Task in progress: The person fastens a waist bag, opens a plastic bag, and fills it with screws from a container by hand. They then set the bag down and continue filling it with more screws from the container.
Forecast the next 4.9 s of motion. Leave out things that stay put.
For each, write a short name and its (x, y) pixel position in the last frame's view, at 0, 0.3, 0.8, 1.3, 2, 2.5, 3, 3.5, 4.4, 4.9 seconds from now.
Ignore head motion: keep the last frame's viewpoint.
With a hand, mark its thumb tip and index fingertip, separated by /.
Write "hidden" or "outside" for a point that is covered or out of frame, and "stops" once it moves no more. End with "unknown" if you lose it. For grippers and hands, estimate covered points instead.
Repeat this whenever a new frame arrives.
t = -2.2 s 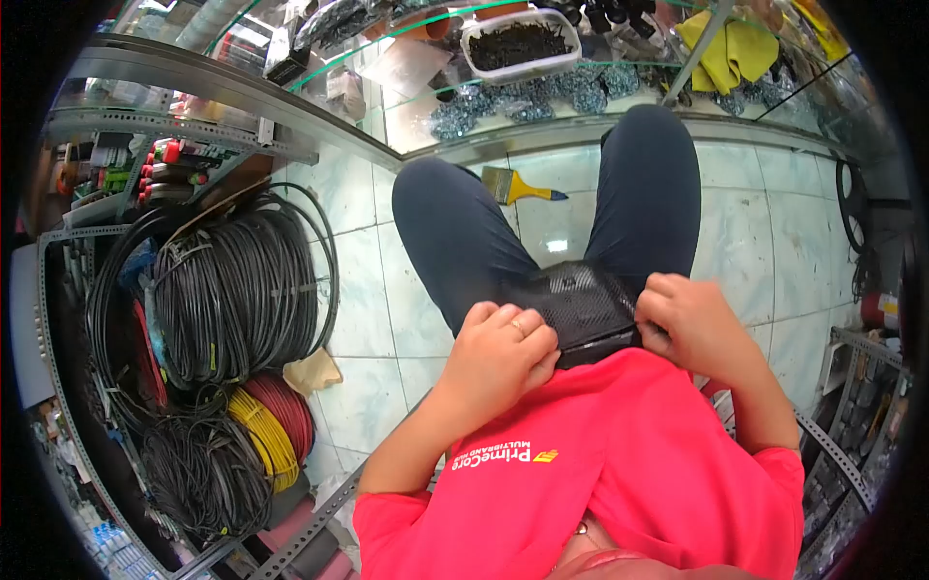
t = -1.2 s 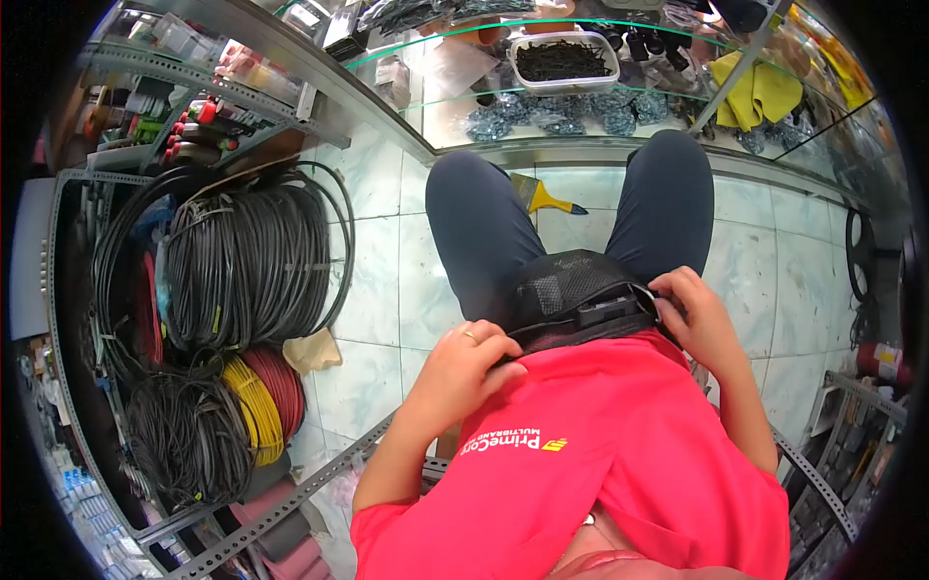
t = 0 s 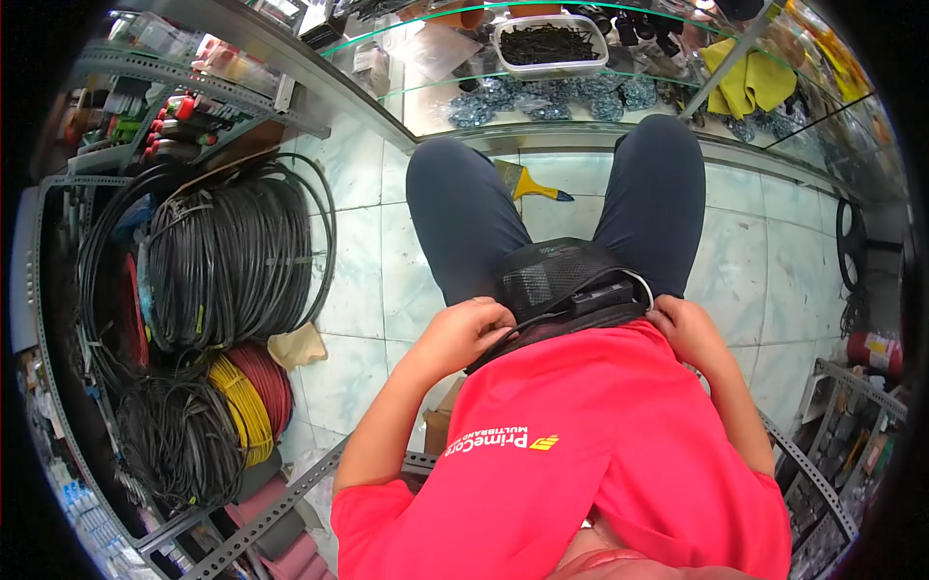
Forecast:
empty clear plastic bag: hidden hidden hidden hidden (449, 47) (418, 41) (401, 47) (390, 46) (558, 92) (554, 75)
left hand: (503, 330)/(505, 325) (480, 324)/(475, 319) (492, 345)/(486, 344) (512, 346)/(507, 341) (455, 60)/(450, 49) (428, 48)/(426, 52) (381, 61)/(382, 54) (374, 58)/(377, 50) (541, 124)/(537, 120) (488, 80)/(497, 82)
right hand: (652, 317)/(660, 316) (650, 304)/(649, 302) (652, 294)/(650, 290) (688, 338)/(691, 332) (565, 59)/(562, 60) (573, 37)/(568, 40) (541, 75)/(536, 71) (456, 91)/(431, 71) (575, 73)/(573, 75) (605, 52)/(603, 58)

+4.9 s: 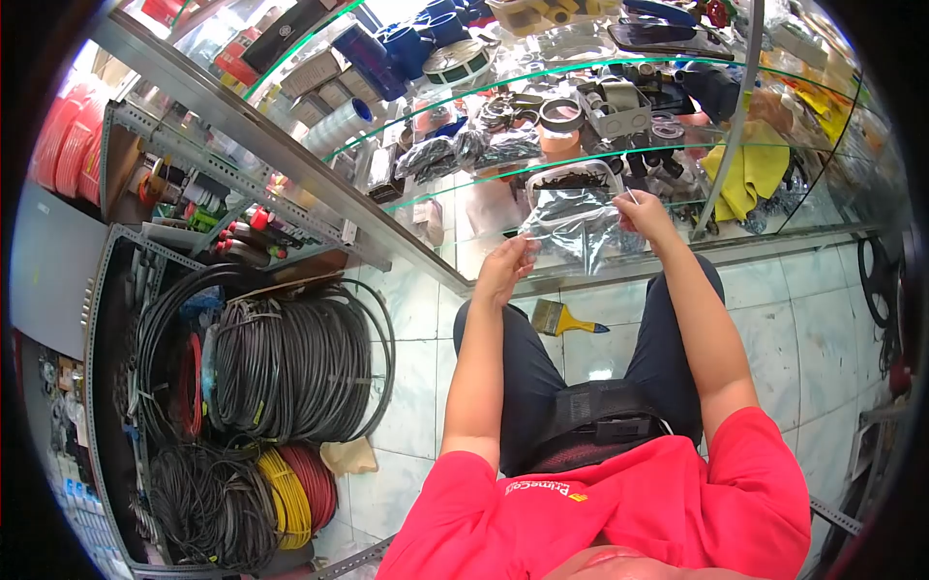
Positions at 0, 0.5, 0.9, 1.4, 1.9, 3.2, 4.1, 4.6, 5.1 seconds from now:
empty clear plastic bag: (575, 229) (557, 242) (565, 281) (583, 286) (573, 283) (577, 307) (579, 304) (569, 288) (571, 289)
left hand: (522, 240)/(530, 240) (497, 236)/(500, 237) (540, 244)/(505, 221) (560, 253)/(560, 250) (554, 248)/(557, 248) (545, 248)/(555, 257) (554, 257)/(567, 264) (547, 252)/(550, 258) (549, 251)/(556, 257)
right hand: (615, 198)/(614, 204) (602, 226)/(600, 229) (587, 249)/(588, 249) (575, 250)/(586, 258) (580, 247)/(580, 249) (559, 255)/(571, 252) (557, 254)/(570, 254) (572, 251)/(580, 255) (568, 259)/(574, 256)

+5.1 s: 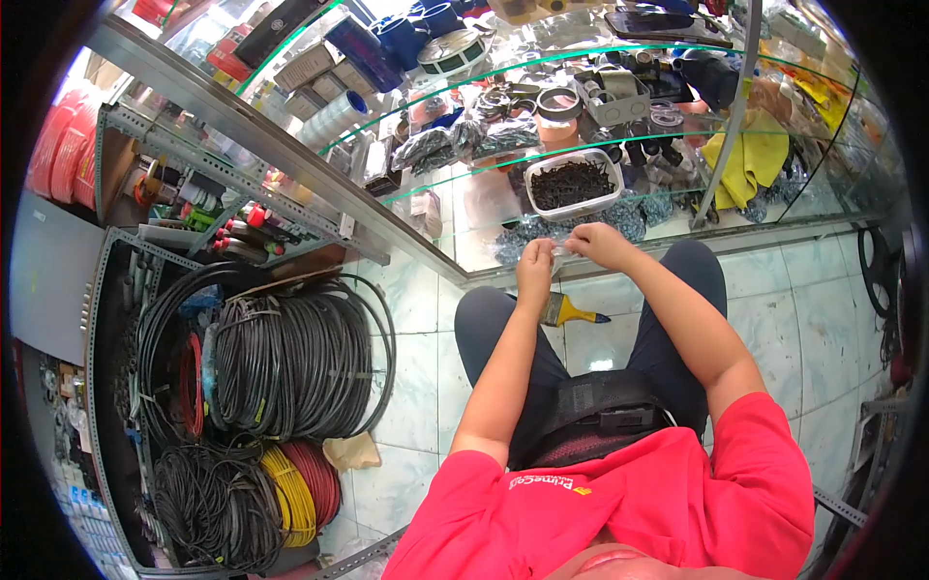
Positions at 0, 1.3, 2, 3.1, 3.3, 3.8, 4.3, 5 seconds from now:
knotted plastic bag of black screws: (466, 136) (466, 193) (500, 283) (477, 289) (491, 283) (517, 268) (509, 275) (448, 136)
left hand: (549, 241)/(557, 247) (437, 201)/(462, 176) (470, 287)/(477, 255) (469, 277)/(490, 255) (474, 277)/(493, 260) (512, 276)/(505, 254) (488, 272)/(501, 257) (443, 147)/(430, 134)
right hand: (569, 249)/(574, 246) (574, 263)/(575, 258) (579, 274)/(582, 270) stops

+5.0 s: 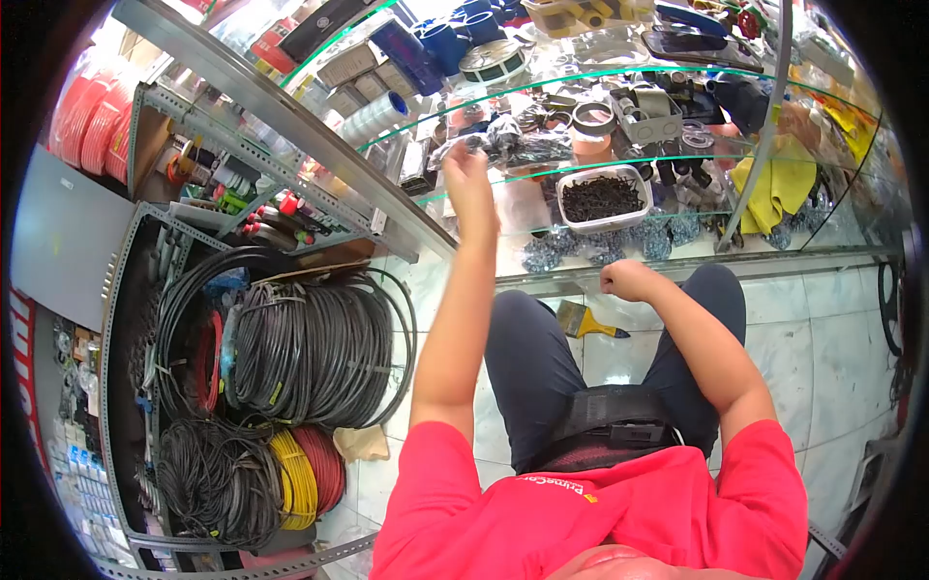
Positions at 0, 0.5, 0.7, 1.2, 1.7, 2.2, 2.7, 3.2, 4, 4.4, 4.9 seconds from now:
empty clear plastic bag: (589, 296) (587, 294) (588, 284) (604, 334) (602, 311) (602, 323) (597, 299) (595, 298) (600, 337) (594, 295) (595, 310)
knotted plastic bag of black screws: (485, 142) (505, 135) stops
left hand: (480, 153)/(467, 140) (571, 264)/(569, 265) (565, 254)/(570, 264) (573, 264)/(585, 275) (573, 261)/(576, 265) (576, 267)/(590, 280) (571, 260)/(578, 269) (575, 263)/(581, 264) (567, 265)/(583, 274) (577, 264)/(580, 263) (588, 273)/(588, 274)
right hand: (607, 292)/(608, 290) (592, 263)/(594, 267) (587, 252)/(591, 257) (572, 280)/(585, 276) (585, 263)/(584, 266) (578, 269)/(589, 270) (593, 259)/(600, 267) (593, 266)/(599, 267) (564, 290)/(578, 285) (592, 254)/(590, 255) (584, 210)/(587, 204)

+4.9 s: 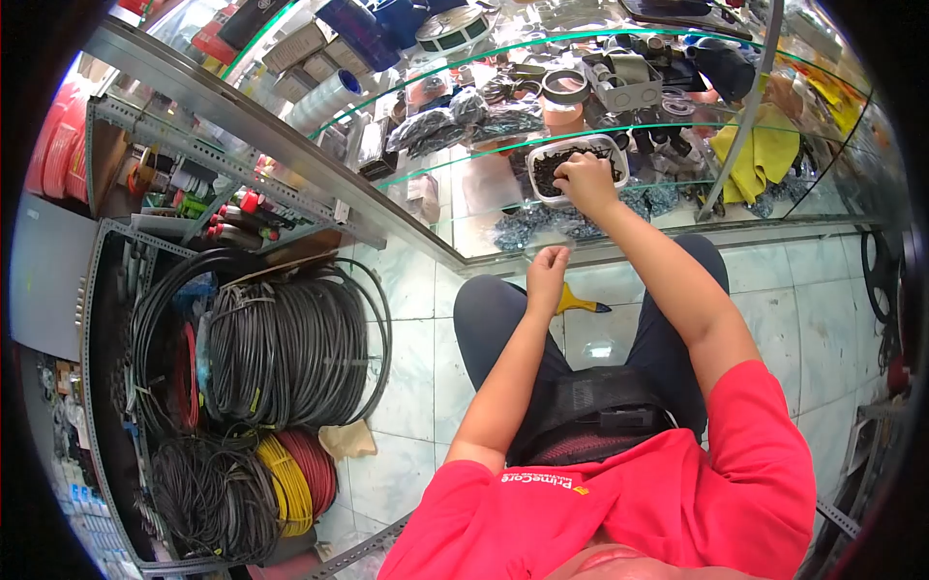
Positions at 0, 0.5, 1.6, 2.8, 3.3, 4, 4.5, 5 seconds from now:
empty clear plastic bag: (576, 289) (576, 292) (586, 285) (582, 307) (578, 276) (583, 295) (579, 273) (559, 259)
left hand: (567, 250)/(566, 251) (563, 251)/(562, 253) (577, 256)/(577, 253) (548, 243)/(563, 247) (549, 241)/(555, 244) (550, 245)/(566, 256) (553, 244)/(556, 248) (534, 240)/(525, 238)
right hand: (558, 183)/(562, 178) (561, 174)/(561, 170) (577, 259)/(571, 250) (550, 259)/(564, 256) (569, 234)/(569, 238) (558, 246)/(569, 246) (579, 252)/(576, 249) (576, 250)/(582, 246)

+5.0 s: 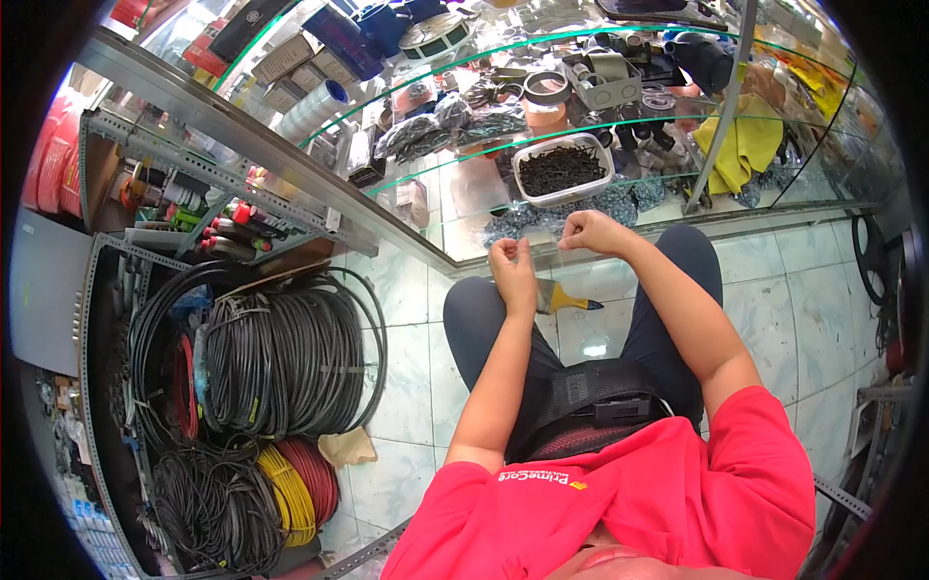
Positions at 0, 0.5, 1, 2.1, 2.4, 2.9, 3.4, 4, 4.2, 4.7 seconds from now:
white plastic container of black screws: (562, 168) (562, 168) (562, 168) (562, 168) (559, 168) (555, 168) (560, 171) (555, 180) (546, 180) (554, 185)
empty clear plastic bag: (547, 257) (553, 246) (545, 254) (561, 255) (542, 229) (549, 245) (547, 236) (545, 233) (534, 231) (527, 231)
left hand: (522, 239)/(513, 238) (541, 249)/(543, 253) (526, 241)/(524, 244) (534, 268)/(546, 240) (515, 235)/(529, 217) (521, 245)/(540, 228) (521, 238)/(529, 223) (515, 224)/(507, 182) (506, 220)/(497, 174) (513, 224)/(513, 179)
right hand: (563, 247)/(570, 243) (558, 223)/(562, 223) (555, 249)/(564, 245) (587, 248)/(574, 239) (583, 154)/(579, 154) (556, 155)/(556, 147) (595, 156)/(611, 155) (591, 178)/(592, 191) (582, 182)/(584, 195) (578, 179)/(581, 192)

